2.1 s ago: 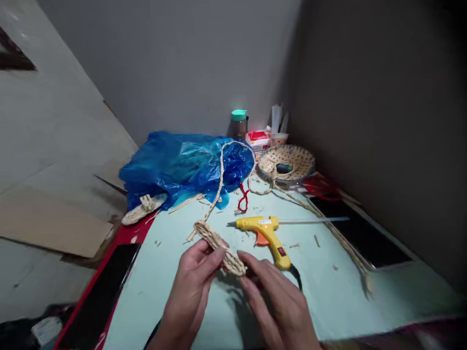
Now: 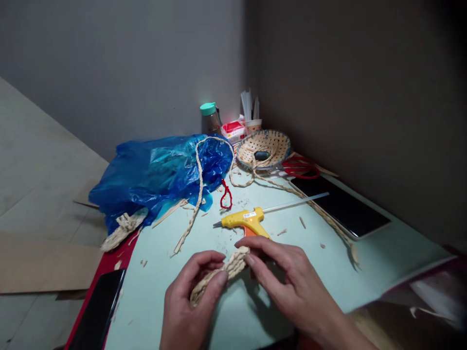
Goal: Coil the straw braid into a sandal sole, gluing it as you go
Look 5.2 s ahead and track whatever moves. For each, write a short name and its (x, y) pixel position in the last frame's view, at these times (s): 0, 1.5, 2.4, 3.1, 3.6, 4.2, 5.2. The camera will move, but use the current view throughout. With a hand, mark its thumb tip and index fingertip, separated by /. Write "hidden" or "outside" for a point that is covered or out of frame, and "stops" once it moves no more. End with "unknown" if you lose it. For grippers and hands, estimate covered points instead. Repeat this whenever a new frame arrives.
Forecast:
coiled straw sandal sole: (221, 273) (234, 263) (238, 260) (236, 266) (238, 257) (233, 250) (215, 263)
left hand: (228, 265)/(221, 260) (233, 261)/(239, 257) (229, 268)/(239, 254) (226, 266)/(237, 254) (205, 249)/(204, 235) (209, 256)/(215, 259) (209, 262)/(214, 279)
right hand: (246, 253)/(235, 247) (245, 257)/(237, 259) (247, 252)/(242, 260) (248, 271)/(237, 243) (256, 255)/(249, 245) (254, 275)/(256, 263) (241, 290)/(239, 277)

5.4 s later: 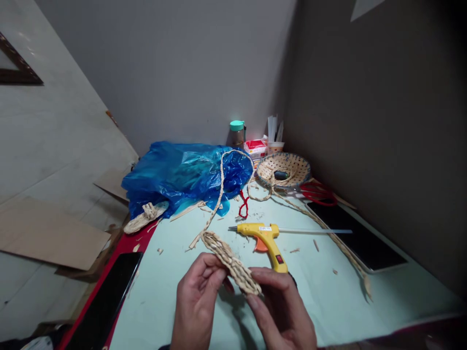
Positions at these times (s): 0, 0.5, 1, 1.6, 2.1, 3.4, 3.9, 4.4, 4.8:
coiled straw sandal sole: (231, 262) (219, 272) (218, 279) (244, 296) (254, 315) (231, 278) (233, 228) (236, 239) (235, 238)
left hand: (228, 265)/(228, 271) (217, 263)/(223, 254) (219, 267)/(227, 263) (235, 278)/(255, 294) (255, 303)/(255, 321) (214, 265)/(222, 261) (185, 221)/(189, 221) (237, 245)/(235, 232) (228, 239)/(228, 223)
right hand: (254, 293)/(253, 280) (235, 312)/(232, 299) (240, 324)/(233, 301) (250, 281)/(245, 254) (263, 327)/(253, 311) (247, 280)/(239, 285) (244, 231)/(242, 236) (245, 242)/(246, 245) (245, 238)/(246, 246)

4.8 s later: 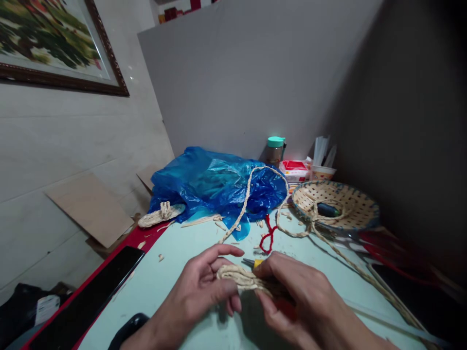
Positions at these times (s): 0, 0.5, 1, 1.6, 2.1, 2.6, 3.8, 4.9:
coiled straw sandal sole: (250, 279) (248, 284) (247, 286) (245, 282) (247, 285) (242, 286) (240, 292) (243, 304)
left hand: (240, 278)/(243, 253) (230, 261)/(233, 289) (231, 263)/(232, 288) (231, 266)/(229, 288) (233, 267)/(226, 289) (238, 277)/(242, 292) (235, 287)/(242, 292) (245, 299)/(243, 303)
right hand: (264, 286)/(263, 299) (267, 291)/(273, 313) (267, 290)/(277, 314) (269, 292)/(271, 311) (268, 293)/(272, 312) (255, 297)/(267, 317) (255, 306)/(260, 317) (254, 291)/(243, 288)

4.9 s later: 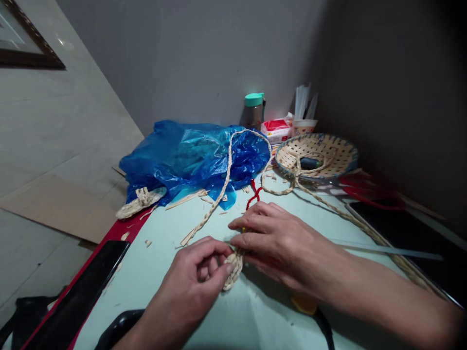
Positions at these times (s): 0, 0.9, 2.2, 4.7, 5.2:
coiled straw sandal sole: (233, 267) (231, 244) (218, 245) (229, 241) (223, 243)
left hand: (235, 262)/(235, 265) (247, 262)/(238, 257) (219, 235)/(221, 241) (242, 226)/(233, 217) (234, 232)/(231, 214)
right hand: (242, 254)/(231, 254) (242, 266)/(245, 278) (238, 247)/(244, 267) (355, 192)/(358, 182) unknown

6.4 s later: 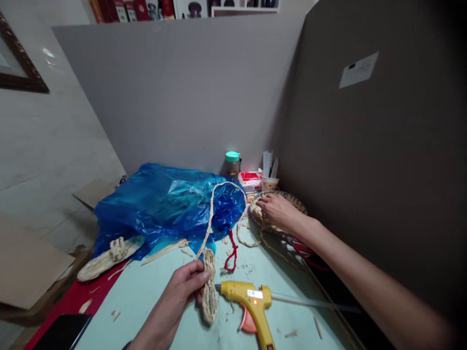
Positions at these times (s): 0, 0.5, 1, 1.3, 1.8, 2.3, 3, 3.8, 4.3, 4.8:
coiled straw sandal sole: (209, 286) (210, 282) (214, 286) (213, 291) (217, 293) (218, 303) (221, 312) (207, 277) (210, 278) (207, 281)
small straw scrap: (183, 243) (183, 243) (183, 243) (183, 243) (183, 243) (186, 239) (190, 231) (237, 267) (234, 281) (225, 278)
round woven basket: (281, 210) (282, 210) (289, 215) (291, 219) (283, 216) stops
left hand: (214, 270)/(209, 276) (216, 270)/(211, 281) (218, 275)/(212, 281) (217, 282)/(213, 282) (222, 288)/(218, 286) (224, 299)/(220, 297) (228, 308)/(227, 306) (205, 266)/(208, 262) (210, 271)/(206, 268) (216, 274)/(207, 273)
right hand: (260, 218)/(258, 209) (246, 212)/(244, 205) (243, 207)/(242, 201) (248, 206)/(247, 199) (242, 200)/(241, 194) (180, 256)/(178, 247) (185, 228)/(185, 228) (242, 266)/(246, 270) (245, 287)/(241, 296) (244, 298)/(226, 283)

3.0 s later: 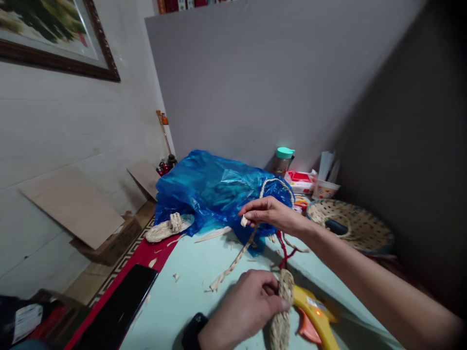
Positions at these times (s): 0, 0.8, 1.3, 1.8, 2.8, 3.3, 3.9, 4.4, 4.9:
coiled straw sandal sole: (282, 309) (274, 271) (285, 274) (280, 275) (281, 280) (281, 283) (278, 285) (278, 288) (279, 294)
small straw scrap: (244, 221) (317, 272) (315, 286) (301, 279) (304, 281) (302, 282) (303, 290) (303, 293) (306, 301)
left hand: (292, 308)/(289, 305) (274, 259)/(271, 256) (286, 267)/(272, 262) (293, 272)/(273, 267) (301, 277)/(275, 273) (303, 282)/(276, 268) (305, 291)/(280, 280) (308, 295)/(288, 286) (309, 299)/(288, 290)
right hand: (242, 216)/(238, 216) (325, 272)/(331, 278) (328, 296)/(332, 305) (325, 306)/(305, 284) (327, 305)/(307, 296) (326, 297)/(310, 296) (311, 295)/(312, 297) (304, 296)/(302, 297) (306, 307)/(309, 310)

